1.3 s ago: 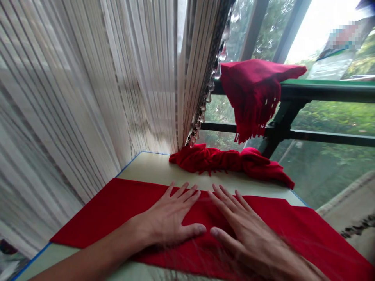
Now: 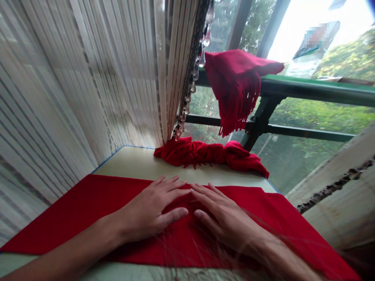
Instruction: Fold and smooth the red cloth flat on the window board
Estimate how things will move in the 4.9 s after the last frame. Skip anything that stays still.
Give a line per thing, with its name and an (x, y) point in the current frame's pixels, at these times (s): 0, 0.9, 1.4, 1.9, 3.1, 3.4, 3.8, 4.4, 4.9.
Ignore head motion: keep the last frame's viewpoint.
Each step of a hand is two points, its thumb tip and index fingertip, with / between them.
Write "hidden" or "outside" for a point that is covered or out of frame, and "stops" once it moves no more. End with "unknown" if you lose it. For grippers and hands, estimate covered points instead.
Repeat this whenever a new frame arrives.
left hand: (187, 218)/(193, 191) (186, 227)/(187, 192) (185, 252)/(187, 191) (185, 243)/(188, 189) (189, 254)/(191, 195) (177, 226)/(178, 191) (95, 196)/(97, 179) (124, 198)/(124, 179) (165, 203)/(163, 180)
right hand: (196, 215)/(188, 189) (189, 223)/(185, 192) (192, 249)/(187, 190) (187, 235)/(186, 188) unknown

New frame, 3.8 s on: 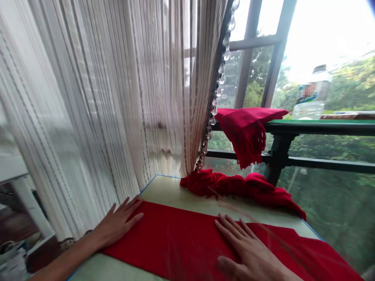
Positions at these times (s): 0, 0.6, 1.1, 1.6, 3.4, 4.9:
left hand: (140, 215)/(141, 201) (161, 220)/(160, 203) (194, 228)/(191, 207) (144, 217)/(146, 203) unknown
right hand: (221, 261)/(215, 221) (221, 261)/(215, 222) (222, 261)/(215, 222) (222, 262)/(216, 220) (207, 232)/(212, 213) (295, 232)/(286, 216)

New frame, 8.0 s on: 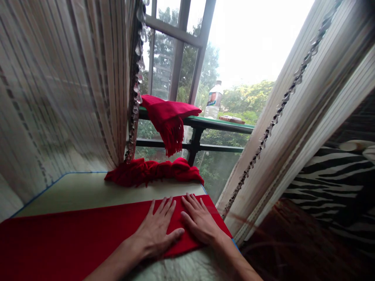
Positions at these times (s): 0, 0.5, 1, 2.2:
long flat folded red cloth: (123, 234) (125, 234) (125, 234) (130, 237)
left hand: (184, 231)/(177, 204) (175, 195)/(176, 195) (175, 197)/(177, 198) (170, 211)/(172, 195)
right hand: (181, 214)/(182, 198) (191, 203)/(189, 192) (190, 205)/(188, 194) (176, 212)/(177, 197)

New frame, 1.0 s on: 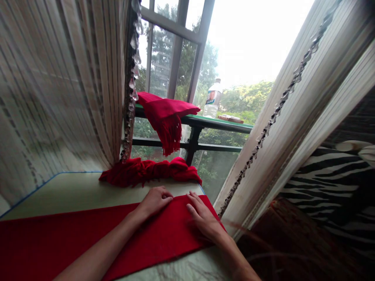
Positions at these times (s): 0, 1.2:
left hand: (172, 197)/(174, 198) (167, 212)/(169, 196)
right hand: (188, 206)/(186, 195) (173, 213)/(174, 198)

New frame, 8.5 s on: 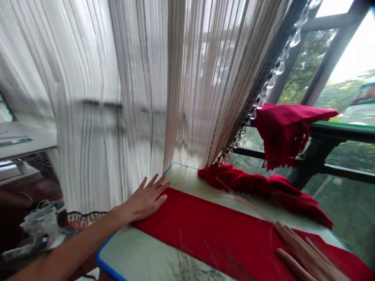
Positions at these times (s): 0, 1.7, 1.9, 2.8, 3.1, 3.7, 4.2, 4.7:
left hand: (166, 197)/(171, 184) (220, 220)/(227, 202) (219, 219)/(227, 202) (225, 228)/(223, 201) (222, 223)/(223, 201) (229, 230)/(226, 204) (234, 232)/(227, 204) (233, 232)/(227, 205)
right hand: (285, 258)/(280, 227) (224, 223)/(223, 200) (225, 224)/(224, 201) (274, 226)/(266, 205) (272, 237)/(266, 215) (240, 225)/(236, 202) (245, 233)/(241, 206) unknown

